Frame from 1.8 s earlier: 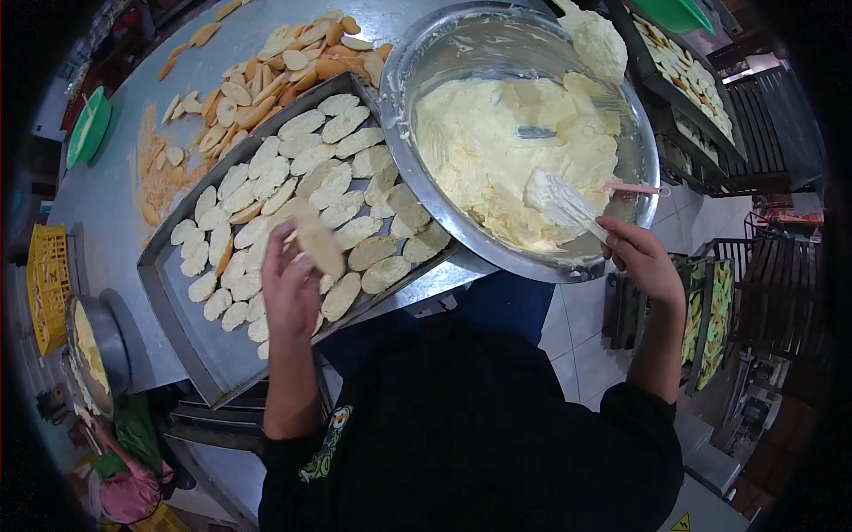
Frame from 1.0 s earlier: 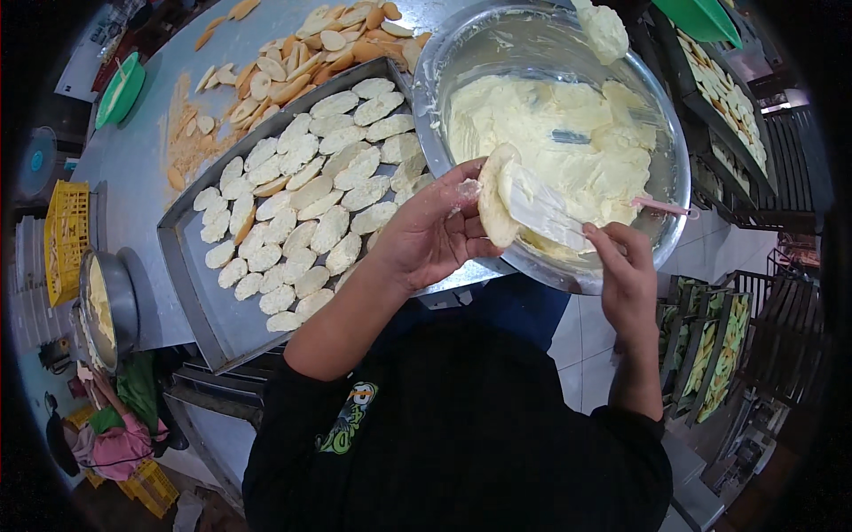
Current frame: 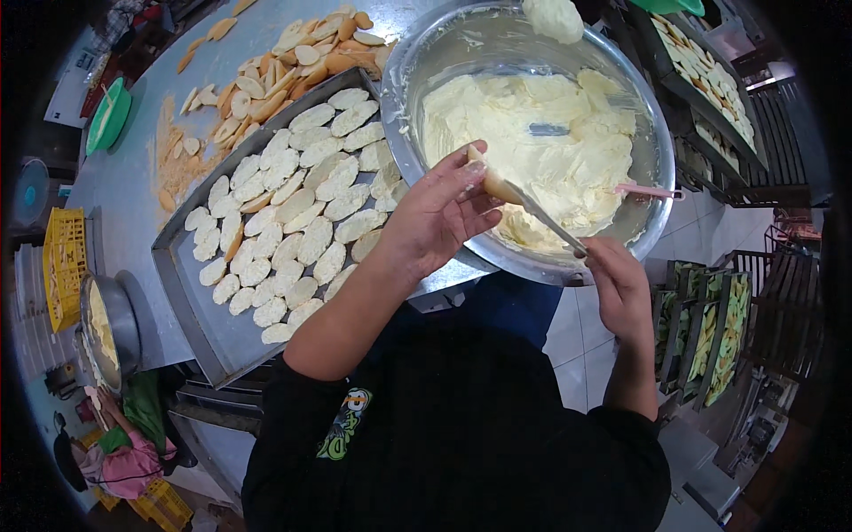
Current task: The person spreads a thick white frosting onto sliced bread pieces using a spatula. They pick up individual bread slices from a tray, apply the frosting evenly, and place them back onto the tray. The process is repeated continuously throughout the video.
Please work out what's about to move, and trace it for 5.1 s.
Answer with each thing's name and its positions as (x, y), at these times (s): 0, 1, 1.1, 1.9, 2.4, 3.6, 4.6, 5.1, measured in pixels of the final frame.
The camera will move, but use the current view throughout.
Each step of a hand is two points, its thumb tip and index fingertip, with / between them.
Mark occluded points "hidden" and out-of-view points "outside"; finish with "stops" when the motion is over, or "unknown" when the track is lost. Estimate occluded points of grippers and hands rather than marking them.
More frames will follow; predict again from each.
clear plastic spatula: (546, 219) (584, 205) (584, 205) (591, 169) (581, 184) (524, 208) (555, 163) (572, 149)
oval bread slice: (493, 178) (458, 192) (465, 192) (494, 212) (492, 180) (484, 180) (229, 269) (231, 323)
left hand: (472, 165)/(484, 148) (429, 187)/(445, 157) (438, 187)/(453, 158) (472, 208)/(491, 173) (493, 205)/(480, 147) (481, 215)/(446, 153) (240, 278)/(216, 257) (239, 332)/(221, 316)
right hand: (595, 261)/(582, 241) (621, 245)/(609, 227) (620, 247)/(607, 228) (622, 232)/(614, 205) (607, 242)/(599, 217) (560, 274)/(551, 245) (579, 239)/(572, 210) (586, 216)/(580, 185)

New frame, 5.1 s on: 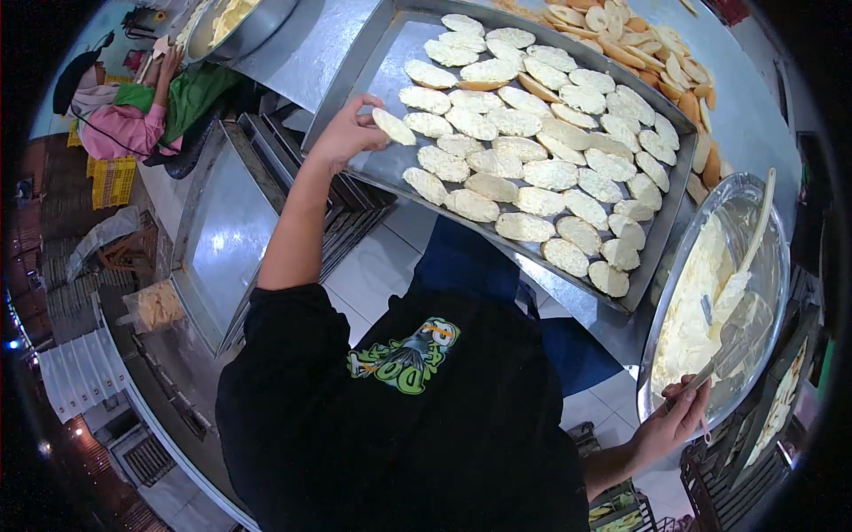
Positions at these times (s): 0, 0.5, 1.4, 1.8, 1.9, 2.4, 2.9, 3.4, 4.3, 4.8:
clear plastic spatula: (726, 356) (722, 339) (721, 330) (719, 339) (719, 340) (709, 351) (706, 370) (733, 402) (694, 323) (686, 362)
oval bread slice: hidden hidden hidden hidden (565, 17) (593, 47) (583, 108) (597, 131) (711, 282) (639, 200)
left hand: (385, 139)/(384, 108) (395, 150)/(398, 110) (541, 19)/(547, 10) (561, 34)/(571, 25) (565, 30)/(572, 22) (590, 38)/(602, 40) (581, 85)/(595, 93) (584, 122)/(608, 111) (713, 268)/(732, 250) (634, 185)/(659, 168)
right hand: (690, 393)/(703, 374) (687, 388)/(699, 368) (693, 380)/(702, 366) (695, 385)/(703, 372) (693, 386)/(702, 372) (680, 399)/(690, 383) (674, 416)/(687, 400) (694, 439)/(707, 422) (683, 388)/(701, 369) (685, 397)/(686, 385)

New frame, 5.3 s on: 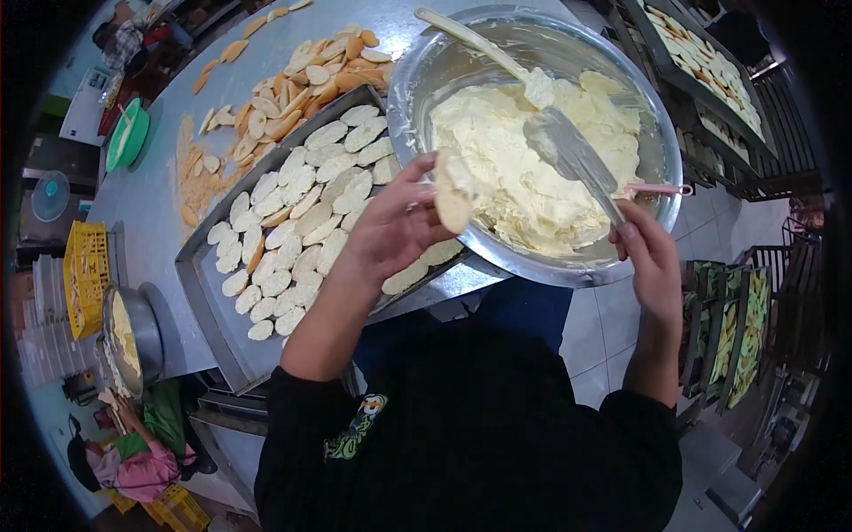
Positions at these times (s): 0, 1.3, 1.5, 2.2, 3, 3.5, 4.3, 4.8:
clear plastic spatula: (588, 170) (532, 233) (517, 229) (503, 190) (555, 159) (556, 151) (564, 166) (561, 171)
oval bread slice: (453, 190) (471, 173) (465, 172) (471, 171) (249, 347) (271, 345) (281, 341) (281, 341)
left hand: (423, 187)/(443, 155) (448, 161)/(471, 140) (438, 164)/(463, 141) (475, 204)/(461, 158) (246, 341)/(249, 338) (261, 341)/(258, 345) (279, 273)/(257, 259) (278, 247)/(257, 232)
right hand: (624, 229)/(611, 208) (596, 260)/(582, 240) (590, 263)/(574, 242) (534, 261)/(518, 228) (573, 235)/(564, 198) (578, 239)/(568, 196) (583, 252)/(573, 211) (581, 254)/(569, 213)

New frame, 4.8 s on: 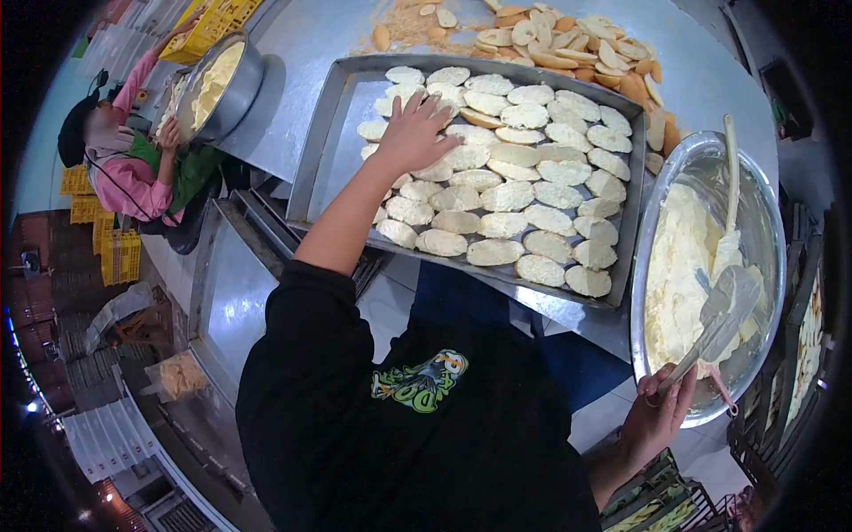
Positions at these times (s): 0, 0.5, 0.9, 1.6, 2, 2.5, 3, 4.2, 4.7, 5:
clear plastic spatula: (714, 330) (714, 325) (717, 339) (716, 331) (719, 326) (710, 330) (723, 374) (699, 346) (742, 313) (723, 309)
oval bread slice with a hole: hidden hidden hidden hidden hidden hidden (528, 57) (561, 47) (716, 283) (721, 303)
left hand: (457, 140)/(447, 110) (473, 111)/(465, 90) (489, 38)/(488, 24) (503, 31)/(503, 22) (509, 28)/(506, 16) (534, 48)/(538, 42) (534, 65)/(539, 54) (582, 67)/(575, 47) (715, 255)/(722, 273) (727, 270)/(735, 288)
right hand: (676, 390)/(689, 357) (677, 388)/(691, 356) (678, 398)/(692, 373) (684, 388)/(696, 365) (691, 382)/(703, 361) (684, 386)/(694, 363) (684, 423)/(698, 401) (702, 380)/(699, 372) (710, 381)/(729, 357) (702, 370)/(723, 349)

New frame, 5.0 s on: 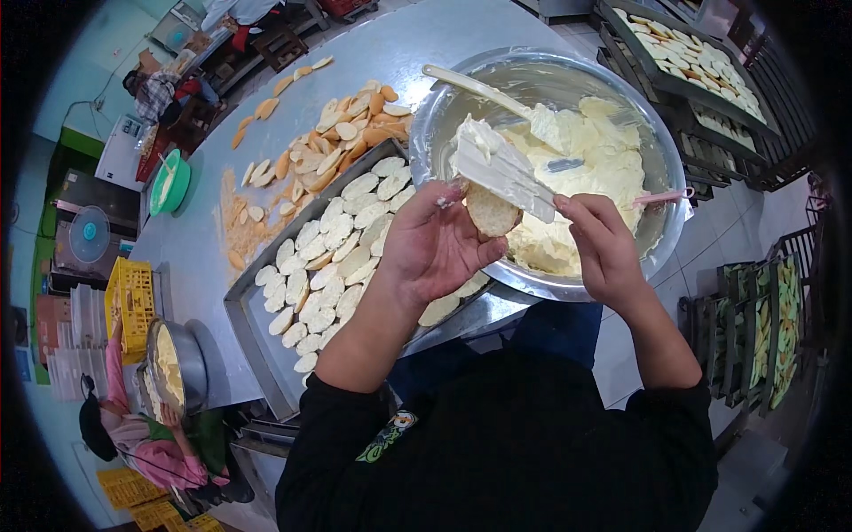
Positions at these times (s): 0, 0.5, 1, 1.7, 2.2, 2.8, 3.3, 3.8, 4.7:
clear plastic spatula: (522, 186) (581, 202) (568, 212) (542, 219) (543, 256) (553, 212) (527, 217) (530, 221) (591, 190)
oval bread slice with a hole: (490, 197) (483, 191) (495, 196) (506, 210) (489, 206) (490, 208) (489, 202) (487, 209) (379, 316)
left hand: (448, 184)/(495, 169) (450, 193)/(483, 161) (462, 200)/(489, 162) (477, 195)/(509, 186) (461, 187)/(500, 185) (473, 216)/(476, 179) (495, 224)/(483, 191) (489, 233)/(485, 200) (358, 324)/(371, 297)
right hand: (577, 232)/(557, 204) (634, 232)/(620, 209) (601, 249)/(585, 248) (592, 257)/(575, 234) (597, 279)/(580, 255) (578, 277)/(568, 248) (560, 284)/(544, 255) (557, 279)/(538, 255) (630, 229)/(622, 206)

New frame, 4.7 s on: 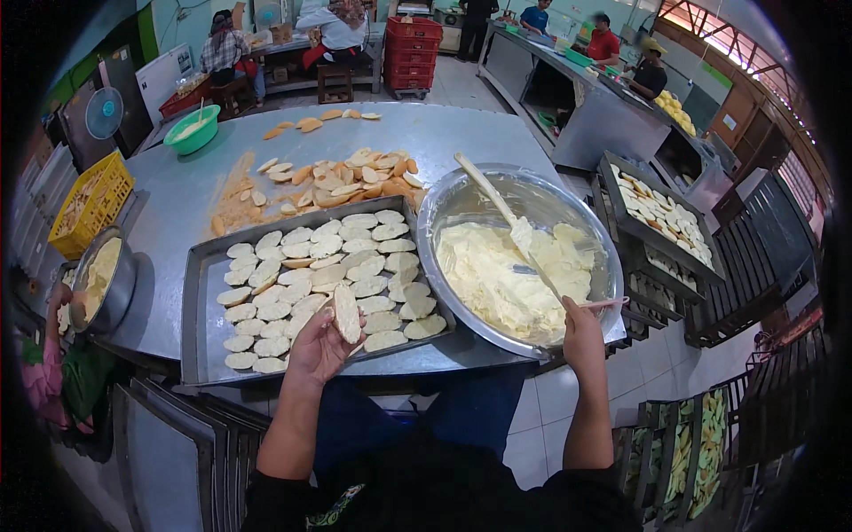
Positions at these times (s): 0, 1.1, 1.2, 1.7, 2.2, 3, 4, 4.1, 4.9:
clear plastic spatula: (547, 281) (534, 266) (534, 266) (491, 294) (480, 299) (578, 279) (592, 280) (593, 280) (583, 270)
oval bread slice with a hole: (346, 314) (351, 282) (379, 266) (426, 267) (431, 274) (223, 354) (234, 377) (235, 379) (240, 370)
left hand: (327, 310)/(345, 296) (335, 284)/(352, 260) (360, 268)/(378, 243) (403, 263)/(428, 240) (422, 281)/(427, 249) (215, 363)/(211, 344) (223, 372)/(219, 375) (224, 376)/(218, 374) (231, 358)/(220, 349)
right hand: (571, 316)/(569, 299) (550, 315)/(546, 300) (547, 316)/(540, 302) (515, 334)/(509, 316) (507, 339)/(498, 322) (586, 323)/(587, 308) (600, 327)/(599, 313) (600, 330)/(600, 316) (587, 316)/(593, 297)

